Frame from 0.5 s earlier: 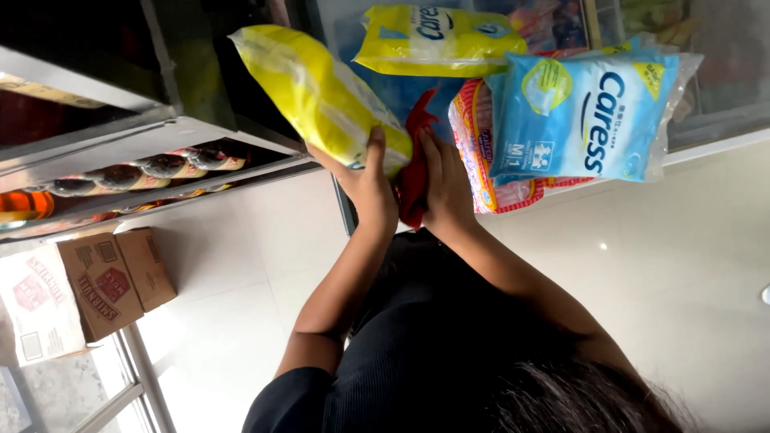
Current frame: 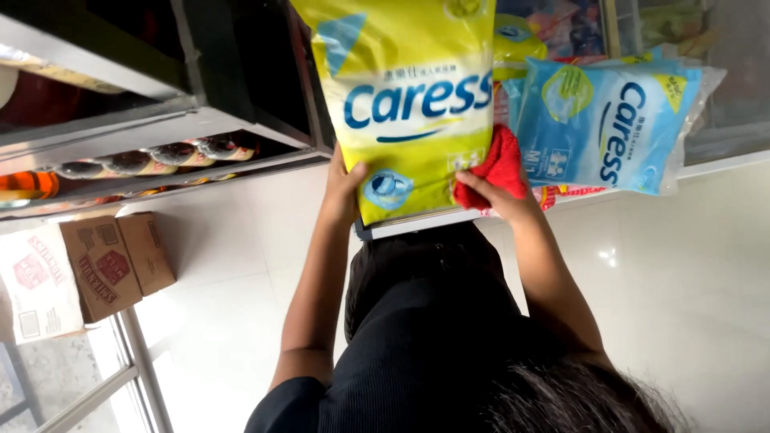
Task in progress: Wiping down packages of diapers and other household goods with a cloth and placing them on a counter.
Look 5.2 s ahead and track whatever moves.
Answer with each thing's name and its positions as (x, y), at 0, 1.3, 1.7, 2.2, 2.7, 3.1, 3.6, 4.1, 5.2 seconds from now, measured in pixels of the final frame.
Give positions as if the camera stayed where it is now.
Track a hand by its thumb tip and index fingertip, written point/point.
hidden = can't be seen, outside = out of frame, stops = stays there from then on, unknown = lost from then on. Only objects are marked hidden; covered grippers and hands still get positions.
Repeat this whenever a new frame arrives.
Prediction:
yellow Caress diaper pack: (407, 106) (362, 119) (360, 110) (357, 98) (386, 108) (404, 118) (403, 153) stops
yellow Caress diaper pack: (511, 42) (511, 42) (511, 42) (511, 42) (511, 42) (511, 42) (511, 42) (432, 46) (608, 56)
red cloth: (496, 171) (461, 168) (431, 195) (415, 179) (428, 120) (564, 141) (477, 148) (494, 117) (641, 122)
left hand: (353, 161)/(360, 120) (345, 178)/(332, 158) (391, 157)/(361, 140) (385, 174)/(364, 146) (417, 175)/(384, 138) (442, 171)/(379, 124) (454, 148)/(461, 135) (426, 58)/(409, 66) (528, 165)/(516, 71)
right hand: (460, 170)/(477, 126) (432, 186)/(432, 146) (429, 233)/(422, 183) (400, 217)/(405, 149) (413, 166)/(427, 105) (605, 131)/(565, 106) (461, 159)/(487, 117) (487, 119)/(514, 100) (580, 163)/(675, 56)

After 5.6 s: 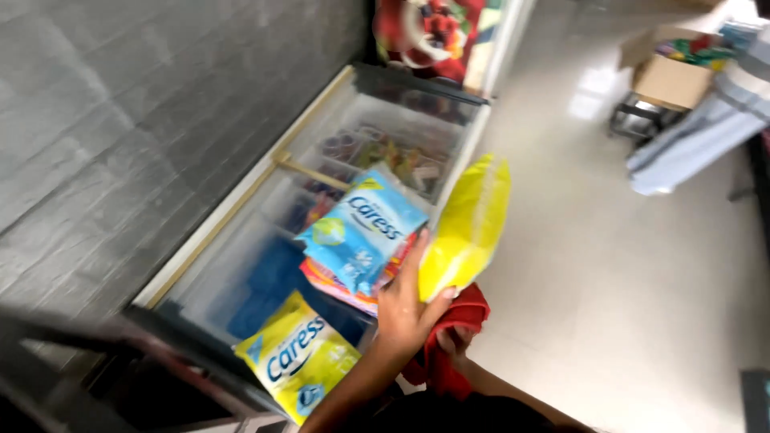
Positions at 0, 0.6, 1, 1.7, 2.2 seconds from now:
yellow Caress diaper pack: (464, 235) (239, 319) (142, 204) (250, 214) (320, 195)
red cloth: (451, 337) (395, 331) (329, 335) (365, 347) (406, 388)
left hand: (447, 285)/(415, 234) (349, 341)/(384, 310) (258, 315)/(324, 297) (308, 308)/(364, 297) (329, 271)/(378, 265)
right hand: (450, 310)/(461, 269) (373, 333)/(395, 294) (341, 324)/(335, 335) (375, 330)/(378, 341) (422, 392)/(425, 391)

